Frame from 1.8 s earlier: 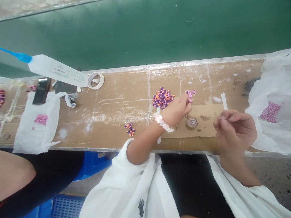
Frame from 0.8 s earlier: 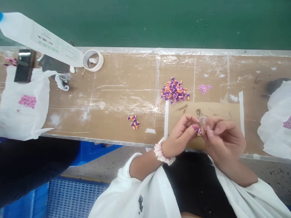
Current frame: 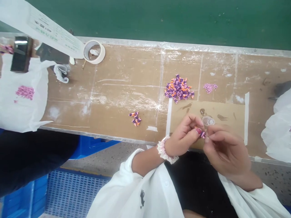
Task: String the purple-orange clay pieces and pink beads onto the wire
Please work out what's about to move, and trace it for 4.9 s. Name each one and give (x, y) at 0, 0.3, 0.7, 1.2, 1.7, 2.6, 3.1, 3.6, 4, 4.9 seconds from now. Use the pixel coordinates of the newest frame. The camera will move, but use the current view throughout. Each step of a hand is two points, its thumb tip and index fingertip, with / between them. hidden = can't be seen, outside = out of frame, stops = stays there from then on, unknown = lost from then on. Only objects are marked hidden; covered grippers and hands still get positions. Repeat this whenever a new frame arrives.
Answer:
thin wire: (206, 134) (205, 135) (203, 138) (220, 117) (216, 119) (215, 130) (216, 136) (216, 139) (212, 119) hidden
purple-orange clay piece: (202, 134) (202, 133) (202, 133) (195, 115) (202, 114) (211, 130) (212, 136) (212, 138) (200, 114) hidden
left hand: (204, 129)/(200, 129) (204, 129)/(198, 130) (207, 130)/(200, 132) (196, 114)/(193, 115) (202, 117)/(203, 115) (207, 131)/(214, 133) (209, 136)/(212, 138) (209, 138)/(211, 142) (199, 115)/(200, 116) (196, 118)/(197, 112)
right hand: (207, 137)/(211, 145) (206, 136)/(208, 143) (205, 137)/(202, 142) (222, 120)/(227, 119) (219, 122)/(220, 121) (217, 131)/(219, 136) (216, 136)/(218, 144) (218, 138)/(218, 146) (216, 116)/(215, 114) (216, 97)/(215, 101)

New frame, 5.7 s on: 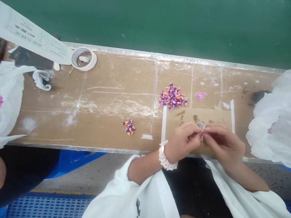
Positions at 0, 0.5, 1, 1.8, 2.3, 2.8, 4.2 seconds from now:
left hand: (199, 134)/(201, 140) (201, 137)/(202, 142) (200, 135)/(200, 136) (131, 118)/(135, 114) (124, 126)/(128, 122) (154, 123)/(152, 124) (202, 133)/(194, 138)
right hand: (205, 135)/(205, 132) (205, 137)/(204, 130) (209, 132)/(208, 123) (211, 131)/(208, 128) unknown

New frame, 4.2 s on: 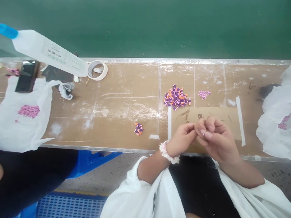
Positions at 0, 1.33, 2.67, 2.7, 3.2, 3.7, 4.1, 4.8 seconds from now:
purple-orange clay piece: hidden (204, 130) (208, 131) (208, 131) (208, 129) (208, 128) (208, 128) (183, 108)
left hand: (206, 130)/(199, 136) (205, 123)/(209, 132) (209, 127)/(217, 133) (210, 127)/(217, 133) (210, 127)/(219, 129) (211, 128)/(220, 129) (213, 131)/(220, 135) (185, 106)/(189, 108)
right hand: (204, 131)/(213, 134) (204, 133)/(206, 140) (215, 134)/(218, 137) (213, 135)/(215, 138) (210, 131)/(211, 138) (209, 132)/(213, 138) (210, 134)/(211, 138) (220, 110)/(219, 111)

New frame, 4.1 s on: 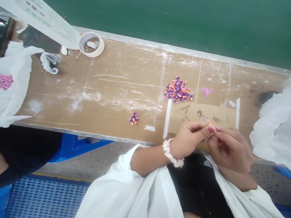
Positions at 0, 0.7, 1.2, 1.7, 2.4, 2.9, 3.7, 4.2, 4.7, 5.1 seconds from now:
thin wire: hidden (218, 106) hidden hidden hidden hidden hidden hidden (207, 124) (205, 124)
purple-orange clay piece: (210, 125) (185, 102) hidden hidden hidden hidden hidden hidden hidden hidden
tiny pink bead: hidden hidden hidden hidden hidden (210, 129) (208, 130) (208, 130) (184, 118) (168, 111)
left hand: (217, 128)/(221, 134) (188, 100)/(190, 103) (184, 105)/(189, 98) (183, 109)/(186, 103) (185, 113)/(188, 109) (211, 129)/(210, 130) (205, 129)/(210, 134) (205, 129)/(209, 135) (182, 118)/(184, 119) (165, 111)/(166, 111)
right hand: (210, 132)/(212, 135) (221, 109)/(220, 110) (207, 98)/(203, 100) (213, 101)/(210, 102) (212, 102)/(211, 105) (208, 129)/(211, 132) (209, 134)/(217, 139) (210, 132)/(217, 136) (211, 127)/(210, 128) (211, 127)/(210, 129)

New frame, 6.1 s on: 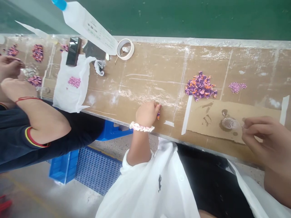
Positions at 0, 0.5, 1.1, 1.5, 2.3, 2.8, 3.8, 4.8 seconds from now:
thin wire: (239, 126) (236, 126) (233, 134) (231, 138) (237, 132) (258, 101) hidden hidden
purple-orange clay piece: hidden (205, 113) (230, 128) (230, 129) (226, 126) hidden hidden hidden
tiny pink bead: hidden hidden hidden hidden hidden hidden (240, 99) (239, 131)
left hand: (159, 106)/(156, 113) (209, 107)/(203, 116) (235, 120)/(226, 131) (241, 127)/(228, 133) (236, 128)/(224, 129) (209, 100)/(206, 103) (219, 113)/(219, 113) (238, 131)/(232, 134)

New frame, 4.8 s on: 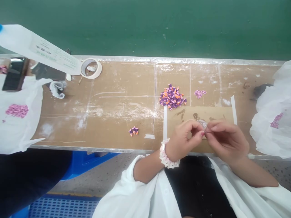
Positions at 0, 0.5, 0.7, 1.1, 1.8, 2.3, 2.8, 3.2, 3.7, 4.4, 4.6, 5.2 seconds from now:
thin wire: hidden hidden hidden (201, 124) hidden hidden hidden hidden (196, 139) (194, 139) (193, 139) hidden
purple-orange clay piece: hidden hidden hidden hidden hidden (159, 133) (189, 134) (189, 133) (193, 137) (192, 138) (191, 136) hidden
left hand: (204, 132)/(201, 136) (206, 133)/(204, 137) (198, 130)/(199, 132) (139, 121)/(140, 121) (138, 134)/(137, 137) (156, 136)/(158, 140) (189, 135)/(188, 137) (192, 133)/(190, 135) (195, 132)/(190, 139) (197, 136)/(187, 138) (194, 134)/(187, 137) (173, 106)/(165, 96)
right hand: (207, 134)/(212, 132) (209, 133)/(212, 133) (210, 129)/(213, 129) (205, 127)/(202, 128) unknown

